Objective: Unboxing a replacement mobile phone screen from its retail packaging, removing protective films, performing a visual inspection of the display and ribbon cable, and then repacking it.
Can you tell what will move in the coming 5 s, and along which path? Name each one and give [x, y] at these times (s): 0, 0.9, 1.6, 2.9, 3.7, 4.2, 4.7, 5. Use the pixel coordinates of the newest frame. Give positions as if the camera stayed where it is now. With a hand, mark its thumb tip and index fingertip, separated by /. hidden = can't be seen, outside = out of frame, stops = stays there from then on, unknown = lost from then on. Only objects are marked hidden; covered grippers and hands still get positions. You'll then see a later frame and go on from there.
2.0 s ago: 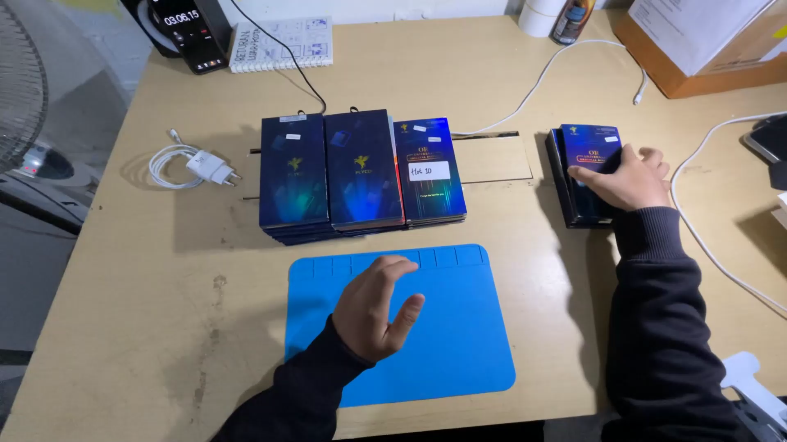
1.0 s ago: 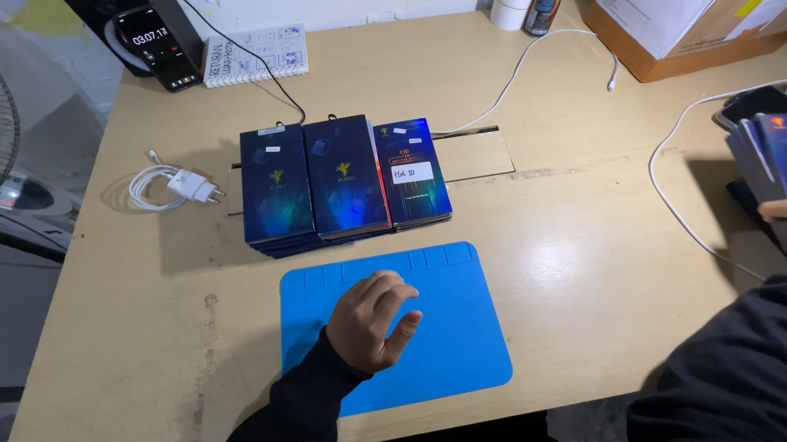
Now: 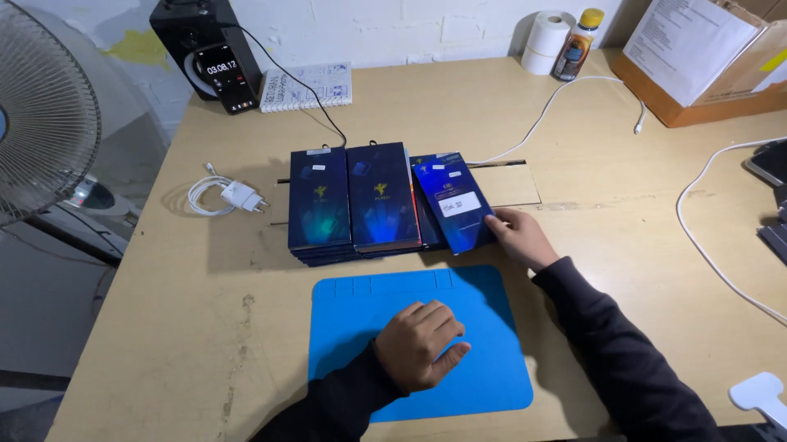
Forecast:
blue screen box with white handwritten label: [454, 203] [414, 307] [427, 311] [400, 309] [400, 301] [419, 325] [403, 329] [403, 329]
replacement phone screen with ribbon cable: hidden hidden hidden hidden [473, 262] [549, 238] [481, 302] [459, 281]
left hand: [469, 342]/[455, 337] [449, 333]/[423, 255] [447, 348]/[437, 264] [419, 321]/[451, 274] [428, 321]/[429, 255] [452, 366]/[454, 288] [456, 326]/[451, 280] [433, 303]/[434, 273]
right hand: [489, 215]/[490, 226] [488, 294]/[467, 247] [473, 282]/[455, 293] [466, 303]/[462, 294] [506, 245]/[506, 245] [616, 196]/[606, 211] [509, 240]/[495, 244] [487, 264]/[487, 232]

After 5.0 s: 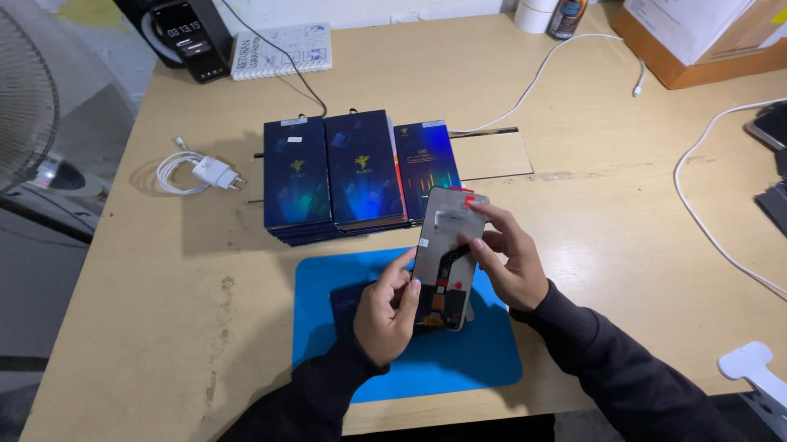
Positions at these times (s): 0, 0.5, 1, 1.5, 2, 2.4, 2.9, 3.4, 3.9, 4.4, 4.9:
replacement phone screen with ribbon cable: [445, 259] [426, 252] [432, 253] [418, 241] [434, 249] [438, 219] [433, 222] [436, 223] [474, 185] [487, 175] [462, 189]
left hand: [417, 282]/[419, 251] [399, 272]/[403, 244] [407, 280]/[405, 244] [423, 300]/[384, 234] [427, 307]/[421, 259] [437, 300]/[457, 309] [427, 300]/[436, 310] [447, 306]/[449, 298] [441, 300]/[449, 288] [454, 329]/[453, 298] [457, 345]/[456, 318]
right hand: [474, 241]/[475, 206] [435, 282]/[430, 260] [437, 281]/[440, 276] [459, 279]/[462, 204] [443, 295]/[433, 271] [458, 273]/[446, 264] [452, 271]/[442, 265] [442, 285]/[440, 278] [479, 240]/[470, 227] [494, 214]/[485, 212] [469, 234]/[462, 223]

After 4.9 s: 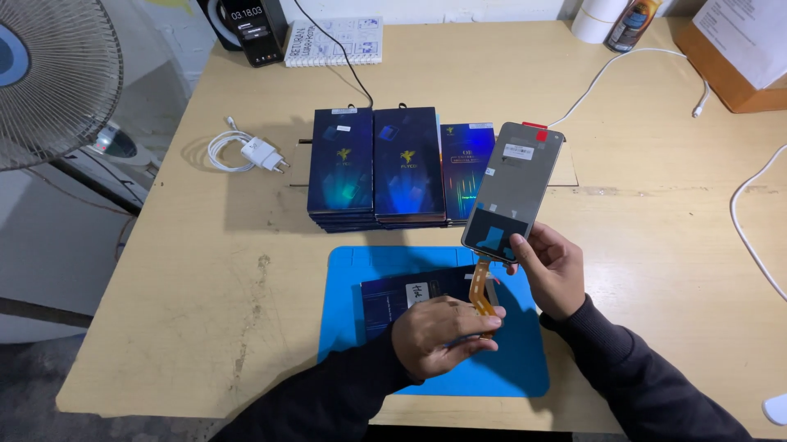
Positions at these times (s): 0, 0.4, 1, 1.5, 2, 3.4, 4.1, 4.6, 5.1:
replacement phone screen with ribbon cable: [513, 193] [498, 200] [474, 224] [481, 228] [477, 268] [476, 250] [462, 228] [475, 241] [462, 241]
left hand: [493, 348]/[497, 321] [498, 352]/[496, 325] [483, 295]/[492, 289] [490, 300]/[490, 296] [495, 349]/[484, 319] [454, 302]/[452, 254] [439, 276]/[438, 247] [444, 292]/[442, 241] [438, 278]/[434, 236]
right hand: [513, 239]/[505, 228] [502, 255]/[496, 244] [499, 272]/[478, 260] [505, 284]/[485, 267] [510, 308]/[481, 274] [538, 225]/[544, 214] [540, 295]/[543, 293] [576, 258]/[576, 257] [559, 247]/[561, 254]

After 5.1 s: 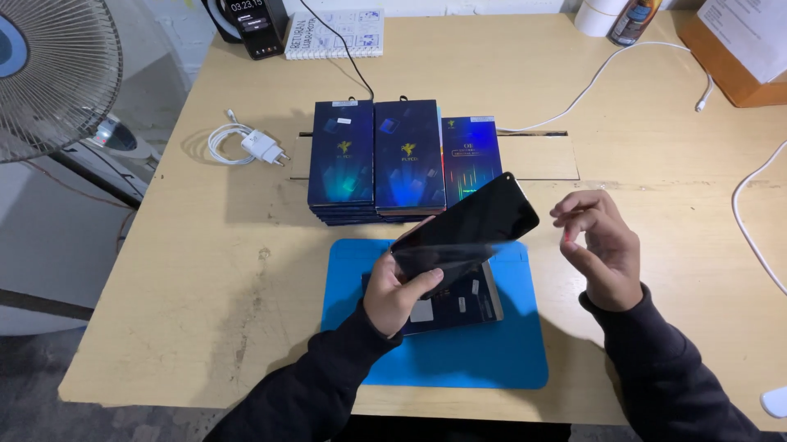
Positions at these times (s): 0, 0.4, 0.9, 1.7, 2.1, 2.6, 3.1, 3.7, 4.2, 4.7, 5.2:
replacement phone screen with ribbon cable: [466, 233] [483, 290] [489, 275] [474, 248] [470, 241] [470, 241] [504, 270] [484, 253] [479, 249] [476, 250] [471, 248]
left hand: [442, 271]/[438, 229] [443, 266]/[456, 263] [432, 252]/[459, 252] [411, 247]/[428, 243] [421, 251]/[440, 227] [407, 251]/[429, 226] [436, 257]/[468, 257] [455, 278]/[463, 275] [448, 275]/[458, 254] [452, 279]/[457, 258] [450, 279]/[448, 256]
right hand: [563, 240]/[565, 247] [554, 229]/[552, 235] [569, 223]/[566, 226] [566, 220]/[566, 222] [453, 316]/[438, 280] [535, 225]/[523, 194] [541, 260]/[547, 249] [526, 265]/[492, 239] [490, 279]/[524, 204] [483, 283]/[494, 241] [485, 284]/[487, 276]

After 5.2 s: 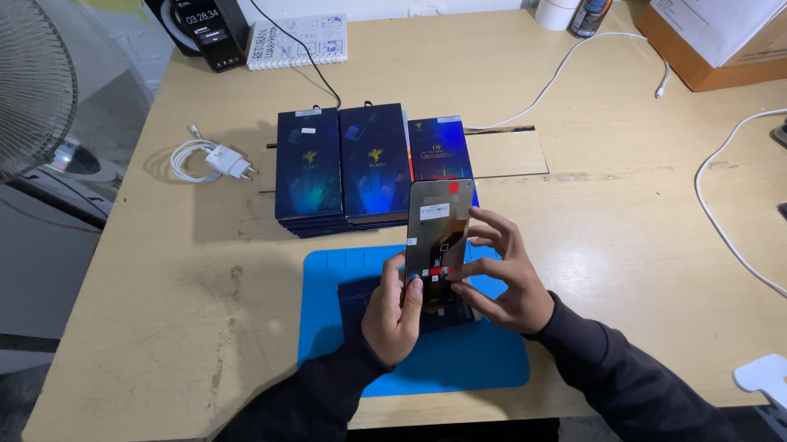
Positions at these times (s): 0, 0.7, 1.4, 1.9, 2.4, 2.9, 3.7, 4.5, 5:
replacement phone screen with ribbon cable: [438, 250] [450, 256] [407, 238] [426, 233] [443, 219] [439, 220] [519, 164] [457, 198] [433, 229]
left hand: [419, 283]/[417, 259] [443, 301]/[434, 254] [431, 290]/[390, 236] [449, 306]/[424, 248] [442, 294]/[454, 315] [450, 295]/[442, 322] [453, 304]/[450, 270] [451, 331]/[453, 317] [456, 307]/[463, 308]
right hand: [453, 285]/[453, 277] [455, 272]/[459, 261] [509, 349]/[463, 305] [455, 294]/[446, 269] [465, 277]/[454, 251] [453, 286]/[447, 254] [509, 229]/[509, 206] [470, 255]/[465, 232] [472, 276]/[452, 270]

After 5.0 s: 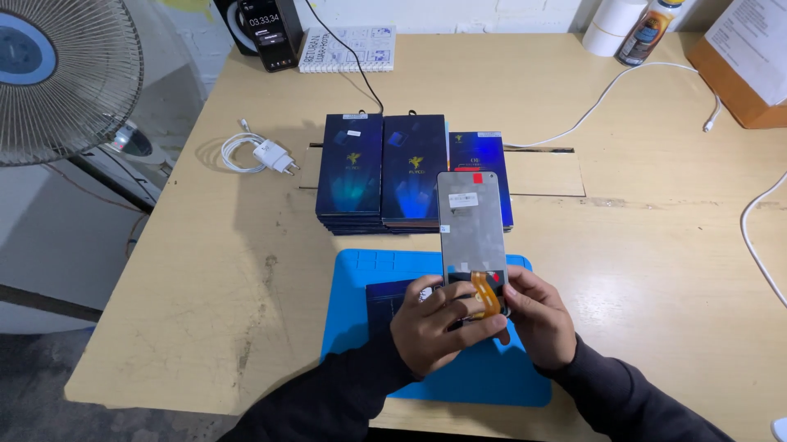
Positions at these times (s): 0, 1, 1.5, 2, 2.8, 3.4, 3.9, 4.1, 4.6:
blue screen box with white handwritten label: [427, 311] [427, 311] [427, 311] [427, 311] [428, 311] [429, 311] [412, 307] [418, 293] [422, 290]
replacement phone screen with ribbon cable: [472, 239] [479, 282] [480, 286] [475, 279] [482, 245] [534, 276] [498, 314] [501, 320] [497, 328]
left hand: [489, 318]/[498, 319] [433, 310]/[434, 299] [419, 296]/[421, 281] [411, 284]/[412, 274] [414, 263]/[420, 257] [487, 353]/[486, 298] [475, 339]/[459, 259] [464, 320]/[438, 238] [464, 296]/[429, 231]
right hand: [507, 289]/[486, 282] [535, 342]/[513, 354] unknown

